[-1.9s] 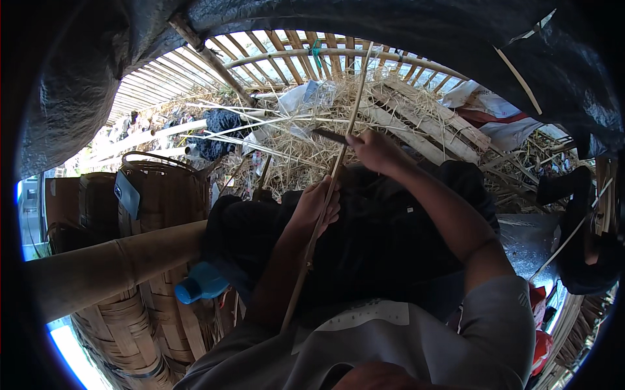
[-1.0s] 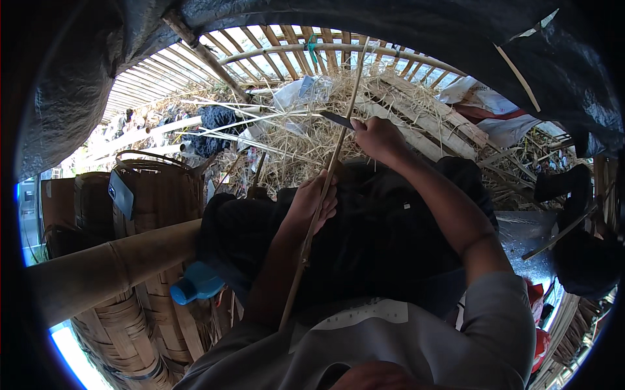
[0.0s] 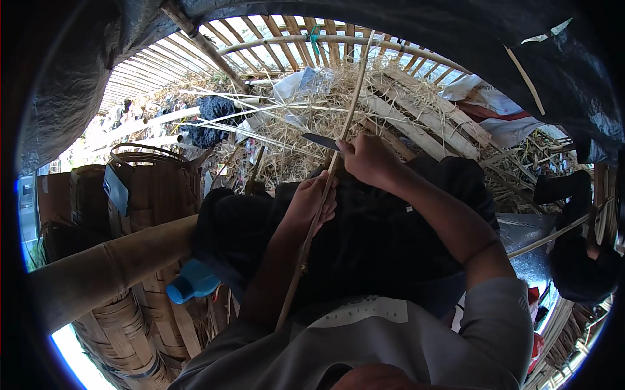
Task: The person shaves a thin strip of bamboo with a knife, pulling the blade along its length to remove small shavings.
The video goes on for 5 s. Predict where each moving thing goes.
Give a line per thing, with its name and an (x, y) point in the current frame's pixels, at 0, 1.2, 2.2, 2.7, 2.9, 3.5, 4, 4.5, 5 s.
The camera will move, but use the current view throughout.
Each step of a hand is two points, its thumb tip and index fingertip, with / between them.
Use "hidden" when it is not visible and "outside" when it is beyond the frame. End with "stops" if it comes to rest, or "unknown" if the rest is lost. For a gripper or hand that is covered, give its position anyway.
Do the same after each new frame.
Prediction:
long thin bamboo strip: (331, 175) (332, 177) (331, 175) (332, 175) (331, 175) (331, 177) (334, 178) (339, 182) (341, 188)
knife with pink handle: (333, 145) (353, 121) (329, 155) (326, 150) (324, 150) (351, 120) (355, 109) (357, 114) (361, 120)
left hand: (328, 170)/(337, 185) (328, 169)/(338, 183) (328, 171)/(338, 183) (329, 169)/(340, 180) (330, 168)/(340, 179) (330, 169)/(339, 179) (333, 168)/(343, 180) (336, 173)/(345, 190) (337, 177)/(347, 196)
right hand: (343, 141)/(359, 150) (356, 125)/(370, 144) (345, 142)/(360, 160) (332, 149)/(360, 168) (333, 148)/(364, 164) (367, 118)/(369, 126) (361, 112)/(372, 124) (361, 114)/(375, 128) (365, 121)/(382, 138)

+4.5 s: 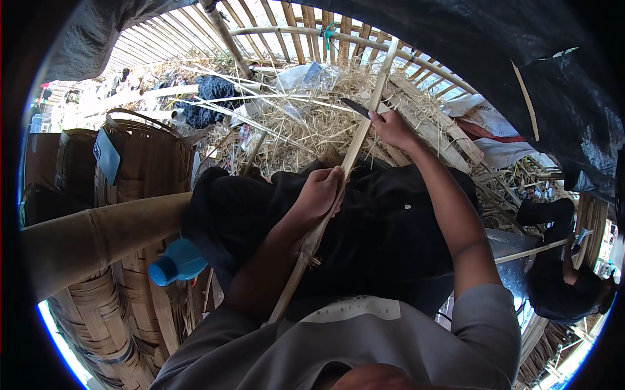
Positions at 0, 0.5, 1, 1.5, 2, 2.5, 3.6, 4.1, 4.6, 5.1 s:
long thin bamboo strip: (343, 175) (343, 182) (342, 188) (338, 189) (337, 188) (332, 190) (341, 183) (340, 190) stops
knife with pink handle: (365, 113) (368, 120) (366, 130) (359, 143) (355, 142) (344, 142) (356, 143) (355, 156) (364, 184) (433, 183)
right hand: (370, 114)/(380, 130) (373, 121)/(385, 140) (372, 130)/(385, 149) (366, 141)/(378, 160) (360, 138)/(376, 161) (353, 140)/(369, 164) (360, 139)/(383, 157) (363, 152)/(390, 175) (371, 177)/(397, 190) (441, 181)/(435, 198)

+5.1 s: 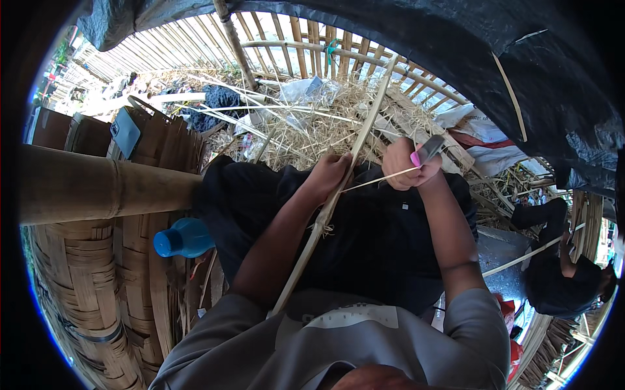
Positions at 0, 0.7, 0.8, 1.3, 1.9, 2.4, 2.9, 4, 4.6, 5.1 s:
long thin bamboo strip: (343, 181) (333, 181) (334, 181) (335, 180) (336, 180) (335, 180) (332, 183) (332, 181) stops
knife with pink handle: (422, 155) (435, 102) (434, 100) (420, 123) (359, 123) (350, 138) (342, 148) (344, 138) (349, 132) (349, 139)
left hand: (350, 153)/(356, 170) (340, 153)/(348, 167) (339, 153)/(348, 167) (341, 153)/(350, 168) (342, 153)/(349, 168) (339, 157)/(344, 172) (340, 156)/(344, 168) stops
right hand: (428, 148)/(425, 172) (446, 102)/(428, 117) (443, 100)/(427, 117) (415, 134)/(430, 131) (365, 124)/(373, 140) (355, 140)/(365, 156) (347, 146)/(354, 163) (351, 138)/(362, 156) (350, 136)/(362, 157) (352, 140)/(363, 162)

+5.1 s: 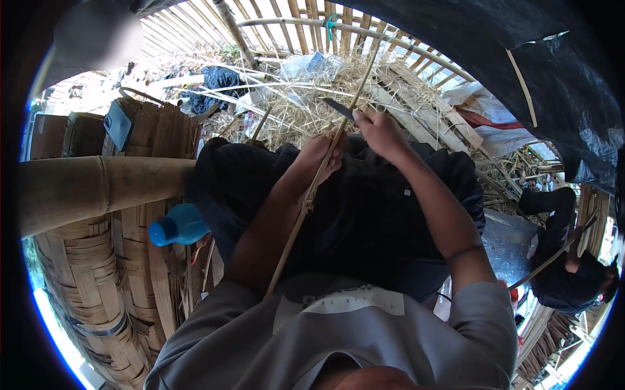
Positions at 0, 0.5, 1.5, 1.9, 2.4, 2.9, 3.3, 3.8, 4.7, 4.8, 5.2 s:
long thin bamboo strip: (327, 157) (330, 158) (334, 160) (334, 162) (332, 159) (338, 155) (340, 154) (337, 161) (339, 152) stops
knife with pink handle: (349, 115) (344, 115) (354, 113) (364, 100) (367, 90) (370, 88) (369, 99) (365, 106) (359, 107) (371, 97) (363, 104)
left hand: (339, 135)/(343, 142) (338, 134)/(342, 144) (342, 133)/(348, 147) (341, 145)/(349, 159) (332, 143)/(339, 162) (337, 140)/(341, 158) (339, 140)/(343, 162) (336, 145)/(341, 165) (337, 138)/(344, 159) stops
right hand: (352, 117)/(364, 139) (329, 141)/(351, 133) (346, 120)/(361, 132) (357, 113)/(367, 123) (370, 95)/(369, 105) (371, 92)/(378, 106) (372, 102)/(382, 120) (370, 108)/(381, 124) (369, 101)/(380, 122) stops

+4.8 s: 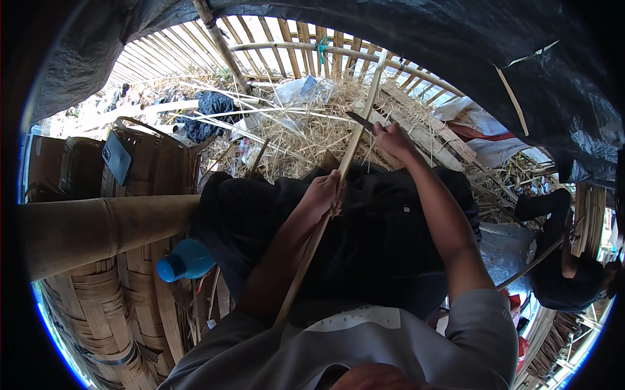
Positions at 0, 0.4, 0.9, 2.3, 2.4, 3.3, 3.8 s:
knife with pink handle: (368, 126) (360, 133) (355, 140) (347, 140) (347, 139) (366, 124) (357, 129)
right hand: (369, 129)/(378, 147) (365, 131)/(376, 149) (364, 132)/(375, 150) (353, 139)/(369, 158) (353, 139)/(370, 158) (373, 125)/(378, 137) (360, 131)/(371, 151)

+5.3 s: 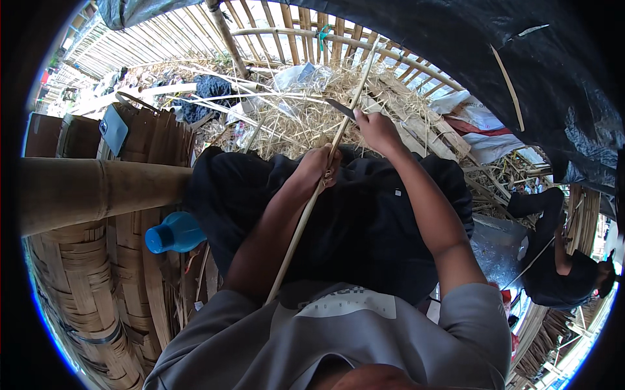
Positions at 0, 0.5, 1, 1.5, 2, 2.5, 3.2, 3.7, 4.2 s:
knife with pink handle: (350, 114) (339, 123) (334, 131) (329, 128) (375, 98) (364, 94) (364, 107) (364, 115) (368, 108)
left hand: (334, 149)/(339, 157) (332, 150)/(337, 157) (332, 149)/(336, 155) (332, 148)/(336, 155) (331, 150)/(336, 156) (333, 146)/(339, 159) (335, 148)/(338, 173) stops
right hand: (356, 111)/(366, 132) (345, 121)/(356, 140) (341, 128)/(352, 148) (333, 134)/(349, 151) (381, 93)/(385, 120) (368, 99)/(369, 106) (369, 109)/(378, 123) (369, 118)/(382, 130) (373, 108)/(379, 125)

